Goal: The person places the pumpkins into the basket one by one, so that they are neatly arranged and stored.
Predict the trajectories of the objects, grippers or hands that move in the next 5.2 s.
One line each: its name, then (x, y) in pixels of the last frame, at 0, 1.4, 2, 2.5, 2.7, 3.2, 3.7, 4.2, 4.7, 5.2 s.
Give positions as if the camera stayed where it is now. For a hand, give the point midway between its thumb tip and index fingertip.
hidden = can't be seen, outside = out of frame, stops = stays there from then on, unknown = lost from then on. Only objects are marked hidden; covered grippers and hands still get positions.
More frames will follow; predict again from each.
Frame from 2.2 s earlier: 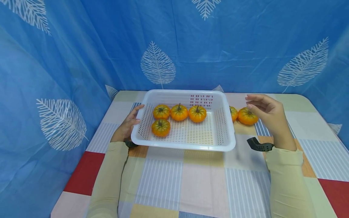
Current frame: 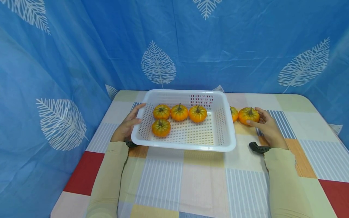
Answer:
small orange pumpkin: (249, 116) (251, 111) (251, 108) (249, 105) (248, 105) (244, 105) (237, 109) (227, 113) (218, 117) (208, 119)
right hand: (254, 113) (257, 108) (256, 105) (255, 102) (254, 102) (250, 102) (243, 107) (232, 112) (221, 116) (211, 117)

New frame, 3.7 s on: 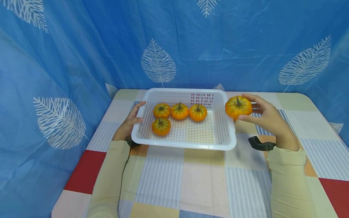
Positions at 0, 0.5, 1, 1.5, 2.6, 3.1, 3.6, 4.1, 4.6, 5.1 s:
small orange pumpkin: (238, 107) (228, 111) (219, 116) (209, 117) (197, 118) (193, 119) (189, 122) (187, 125) (185, 130) (182, 129)
right hand: (244, 105) (233, 110) (222, 115) (212, 116) (199, 115) (196, 116) (192, 119) (189, 123) (187, 128) (185, 127)

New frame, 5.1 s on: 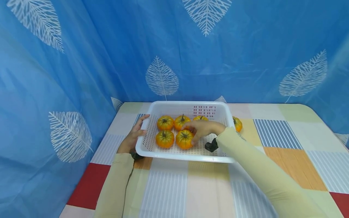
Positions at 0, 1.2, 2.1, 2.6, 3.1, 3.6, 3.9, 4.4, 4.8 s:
right hand: (188, 137) (187, 133) (189, 118) (195, 116) (207, 114) (227, 111) (238, 109) (243, 112) (243, 114)

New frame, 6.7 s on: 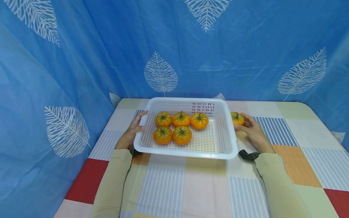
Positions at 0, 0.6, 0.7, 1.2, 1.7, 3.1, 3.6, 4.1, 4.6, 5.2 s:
small orange pumpkin: (237, 120) (240, 116) (241, 116) (243, 113) (242, 110) (228, 120) (220, 124) (209, 125) (204, 127) (202, 133)
right hand: (241, 118) (246, 114) (247, 114) (250, 111) (250, 109) (235, 119) (225, 122) (214, 122) (208, 124) (206, 131)

